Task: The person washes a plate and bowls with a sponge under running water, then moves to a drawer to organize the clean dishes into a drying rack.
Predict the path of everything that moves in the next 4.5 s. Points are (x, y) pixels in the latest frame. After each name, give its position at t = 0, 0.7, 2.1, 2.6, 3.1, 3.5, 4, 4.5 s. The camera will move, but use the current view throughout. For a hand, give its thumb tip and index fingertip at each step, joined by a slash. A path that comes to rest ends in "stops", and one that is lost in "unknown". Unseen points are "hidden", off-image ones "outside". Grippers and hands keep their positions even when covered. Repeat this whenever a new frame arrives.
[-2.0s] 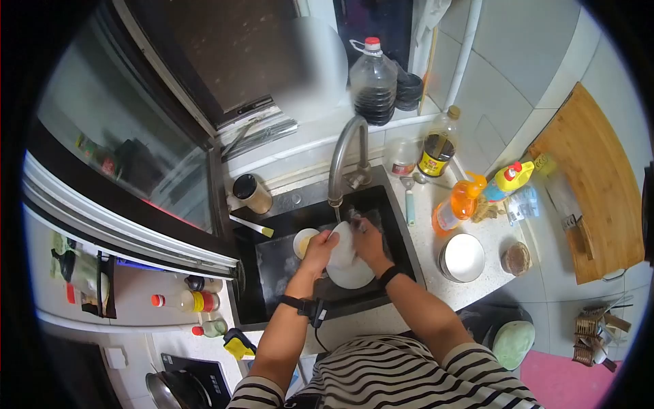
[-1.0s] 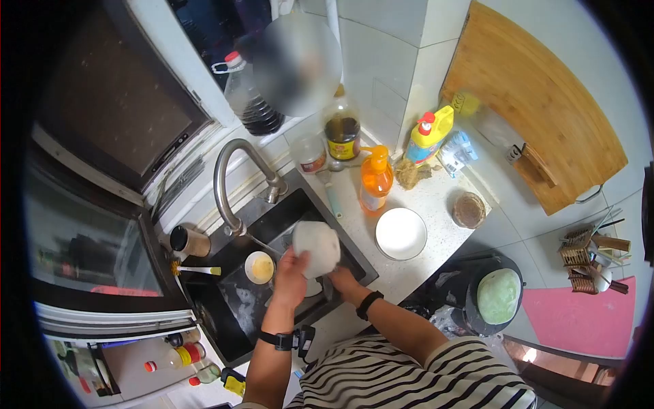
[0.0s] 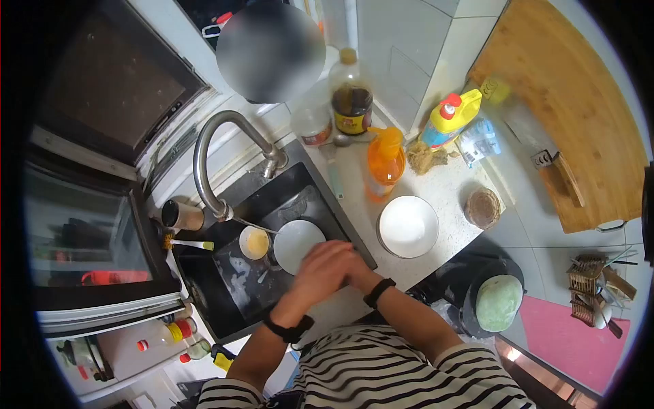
white plate with floral print: (297, 244) (301, 247) (277, 245) (249, 235) (245, 235) (275, 245) (270, 249) (261, 229)
dark gray scouring sponge: (330, 266) (341, 274) (287, 249) (261, 239) (251, 251) (238, 228) (265, 214) (244, 265)
left hand: (347, 262)/(351, 254) (289, 262)/(286, 269) (260, 263)/(257, 250) (240, 267)/(235, 252) (240, 268)/(234, 256) (254, 274)/(252, 254) (255, 276)/(250, 256) (256, 267)/(254, 255)
right hand: (330, 250)/(325, 250) (339, 257)/(336, 256) (289, 250)/(289, 243) (277, 252)/(269, 243) (274, 270)/(258, 258) (253, 261)/(242, 242) (278, 244)/(263, 230) (270, 284)/(255, 280)

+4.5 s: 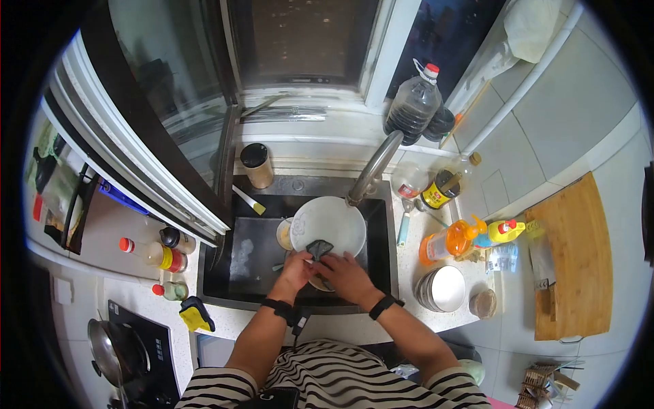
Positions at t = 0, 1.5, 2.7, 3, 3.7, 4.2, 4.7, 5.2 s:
white plate with floral print: (328, 229) (334, 238) (329, 243) (326, 237) (313, 233) (316, 237) (320, 239) (337, 244)
dark gray scouring sponge: (319, 248) (323, 218) (366, 224) (314, 222) (322, 235) (349, 259) (356, 245) (328, 226)
left hand: (308, 256)/(308, 245) (319, 256)/(323, 242) (306, 248)/(311, 240) (297, 235)/(312, 232) (289, 234)/(296, 230) (282, 238)/(294, 231) (291, 239)/(300, 232) (316, 246)/(321, 240)
right hand: (331, 277)/(321, 267) (314, 251)/(319, 228) (356, 224)/(355, 222) (308, 258)/(309, 242) (313, 272)/(316, 250) (358, 245)/(353, 243) (353, 239)/(355, 234) (325, 251)/(324, 246)

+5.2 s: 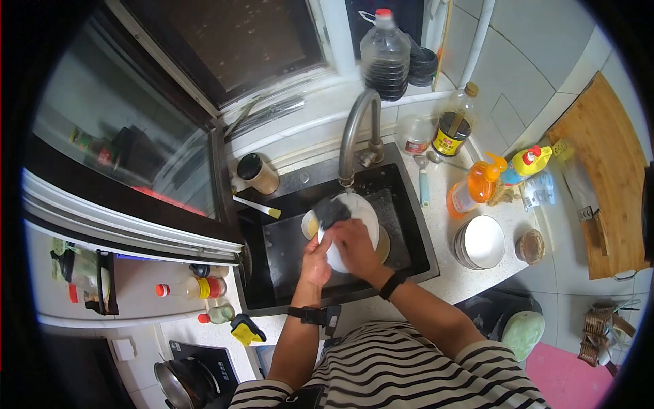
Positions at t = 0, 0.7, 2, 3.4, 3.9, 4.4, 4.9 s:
white plate with floral print: (349, 227) (348, 216) (341, 212) (346, 219) (332, 212) (334, 222) (363, 216)
dark gray scouring sponge: (331, 213) (328, 204) (378, 211) (323, 203) (332, 212) (365, 192) (351, 218)
left hand: (329, 235)/(333, 228) (326, 222)/(330, 215) (330, 234)/(328, 218) (329, 240)/(330, 227) (311, 224)/(325, 218) (301, 231)/(316, 221) (334, 225)/(342, 228)
right hand: (336, 239)/(333, 234) (330, 219)/(333, 214) (373, 202)/(369, 209) (325, 239)/(327, 210) (323, 252)/(326, 224) (356, 200)/(367, 190) (373, 205)/(378, 202)

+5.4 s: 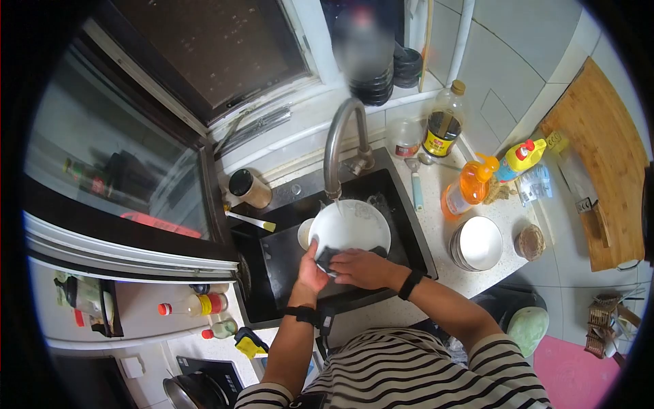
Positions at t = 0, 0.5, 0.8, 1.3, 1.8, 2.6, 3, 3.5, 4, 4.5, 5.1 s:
white plate with floral print: (349, 234) (338, 233) (342, 225) (350, 245) (316, 260) (288, 327) (284, 336) (283, 337) (273, 334) stops
dark gray scouring sponge: (329, 259) (352, 233) (364, 250) (406, 258) (411, 280) (395, 272) (380, 267) (394, 268) (403, 277) (394, 272) (393, 274)
left hand: (313, 239)/(332, 237) (309, 239)/(321, 235) (315, 235)/(329, 229) (330, 255)/(333, 250) (299, 269)/(294, 259) (267, 342)/(271, 336) (269, 352)/(272, 347) (265, 352)/(265, 361) (316, 250)/(324, 251) (318, 247)/(316, 252) (317, 251)/(318, 250)
right hand: (340, 284)/(332, 268) (358, 258)/(357, 240) (372, 246)/(371, 240) (402, 245)/(401, 247) (407, 251)/(405, 252) (386, 253)/(382, 257) (378, 249)/(374, 253) (385, 249)/(382, 252) (394, 251)/(389, 254) (394, 256)/(389, 259) (394, 261)/(391, 264)

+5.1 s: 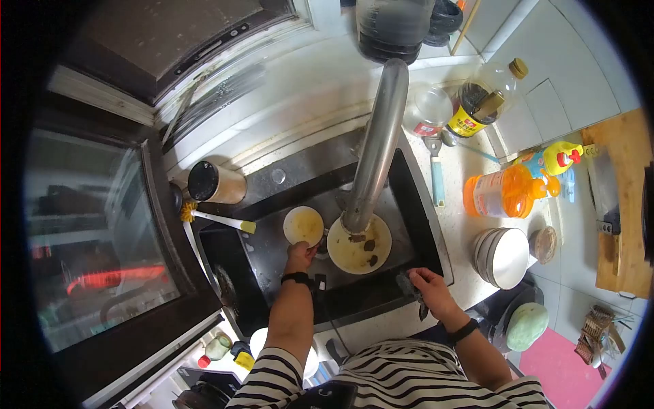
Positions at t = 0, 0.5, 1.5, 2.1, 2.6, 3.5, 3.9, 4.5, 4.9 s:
small white bowl with yellow residue: (304, 227) (340, 229) (348, 253) (350, 243) (339, 259) (341, 266) (350, 266) (355, 266) (357, 268)
dark gray scouring sponge: (411, 288) (413, 287) (348, 262) (345, 264) (343, 273) (344, 274) (385, 279) (368, 241) (359, 246)
left hand: (307, 240)/(308, 238) (336, 247)/(341, 243) (330, 250)/(327, 244) (336, 252)/(334, 245) (328, 260)/(330, 254) (318, 259)/(329, 256) (312, 262)/(336, 251) (355, 275)/(357, 256) (362, 276)/(364, 256)
right hand: (413, 274)/(407, 275) (416, 272)/(408, 271) (367, 287)/(357, 273) (345, 286)/(342, 277) (361, 293)/(356, 282) (363, 292)/(358, 281) (370, 244)/(356, 248) (365, 252)/(366, 238) (356, 259)/(357, 245)

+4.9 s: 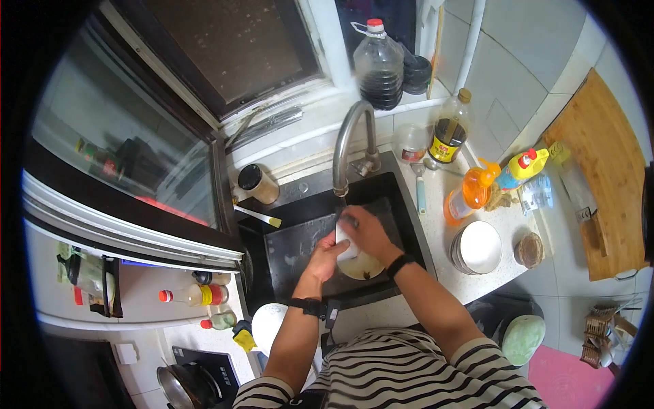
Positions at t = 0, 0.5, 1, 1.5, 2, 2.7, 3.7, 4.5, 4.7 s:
small white bowl with yellow residue: (346, 238) (337, 227) (337, 223) (340, 227) (349, 241) (349, 214) (353, 227) (345, 238) (344, 233)
dark gray scouring sponge: (347, 217) (342, 221) (356, 216) (367, 244) (351, 216) (374, 202) (344, 222) (353, 243) (334, 244)
left hand: (349, 243)/(352, 231) (335, 227)/(338, 219) (332, 226)/(337, 217) (316, 231)/(326, 222) (343, 239)/(348, 232) (324, 223)/(340, 223) (332, 229)/(337, 226) (332, 227)/(333, 229) (329, 224)/(331, 227)
right hand: (344, 224)/(347, 218) (342, 229)/(344, 221) (352, 220)/(355, 210) (368, 216)/(362, 214) (347, 221)/(347, 214) (360, 206)/(356, 204) (344, 247)/(342, 231) (357, 256)/(350, 247) (345, 265)/(340, 258)

